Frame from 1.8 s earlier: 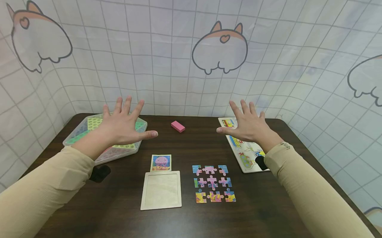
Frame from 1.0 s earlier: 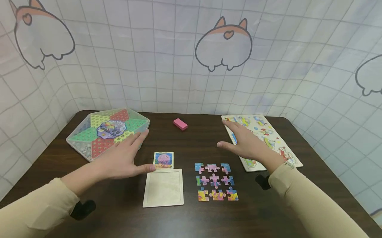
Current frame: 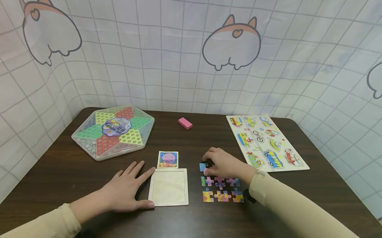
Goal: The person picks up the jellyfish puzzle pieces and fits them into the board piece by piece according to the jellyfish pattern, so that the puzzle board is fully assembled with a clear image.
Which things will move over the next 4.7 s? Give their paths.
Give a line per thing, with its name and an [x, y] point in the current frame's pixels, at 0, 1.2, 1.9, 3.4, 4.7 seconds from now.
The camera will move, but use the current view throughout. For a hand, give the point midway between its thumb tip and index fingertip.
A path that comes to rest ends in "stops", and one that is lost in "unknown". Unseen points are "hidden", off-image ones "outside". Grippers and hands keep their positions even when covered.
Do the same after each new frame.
blue and pink corner puzzle piece: [204, 167] [192, 166] [166, 178] [160, 177] [159, 177]
right hand: [203, 164] [192, 164] [168, 174] [168, 176] [214, 163]

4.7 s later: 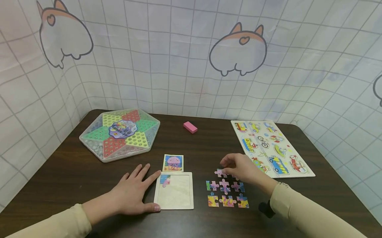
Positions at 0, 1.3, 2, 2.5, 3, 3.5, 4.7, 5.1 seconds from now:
pink jellyfish head puzzle piece: [221, 173] [220, 172] [201, 171] [180, 176] [173, 180] stops
right hand: [219, 167] [220, 169] [201, 167] [182, 173] [176, 175] [175, 176] [176, 177] [185, 171]

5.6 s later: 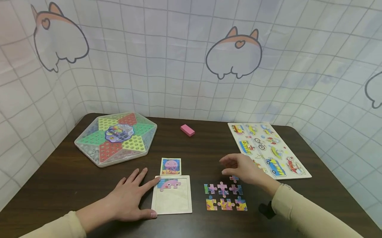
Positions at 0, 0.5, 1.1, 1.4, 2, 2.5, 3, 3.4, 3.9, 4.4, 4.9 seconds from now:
blue and pink corner puzzle piece: [234, 178] [233, 176] [233, 175] [232, 175] [230, 169] [212, 166] [192, 175] [183, 183] stops
right hand: [219, 165] [229, 171] [228, 174] [228, 173] [226, 167] [209, 162] [192, 170] [184, 178] stops

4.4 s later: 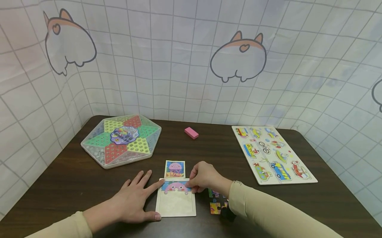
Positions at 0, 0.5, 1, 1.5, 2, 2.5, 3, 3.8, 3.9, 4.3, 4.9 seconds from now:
green and pink edge puzzle piece: [214, 194] [214, 194] [214, 194] [214, 194] [214, 194] [214, 192] [212, 191] [200, 185] [197, 185] [183, 190] [166, 196]
right hand: [188, 182] [188, 183] [188, 183] [189, 181] [213, 176] [213, 186] [212, 187] [199, 178] [197, 178] [185, 183] [169, 190]

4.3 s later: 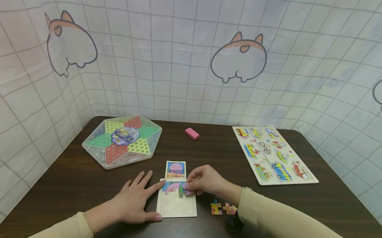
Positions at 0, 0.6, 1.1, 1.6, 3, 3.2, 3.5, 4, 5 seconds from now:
green and pink edge puzzle piece: [184, 190] [167, 196] stops
pink cross-shaped puzzle piece: [228, 195] [228, 195] [228, 195] [228, 195] [228, 195] [228, 195] [228, 195] [228, 193] [217, 183]
right hand: [185, 184] [170, 190] [170, 191] [172, 191] [195, 181] [212, 178] [226, 182] [224, 189] [216, 180]

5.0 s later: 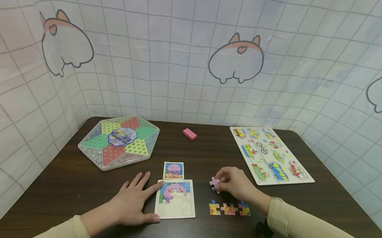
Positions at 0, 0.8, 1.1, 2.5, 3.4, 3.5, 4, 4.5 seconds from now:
pink cross-shaped puzzle piece: [215, 184] [188, 192] [176, 197] stops
right hand: [214, 181] [187, 186] [178, 190] [177, 193] [176, 194] [176, 194] [181, 192] [214, 181]

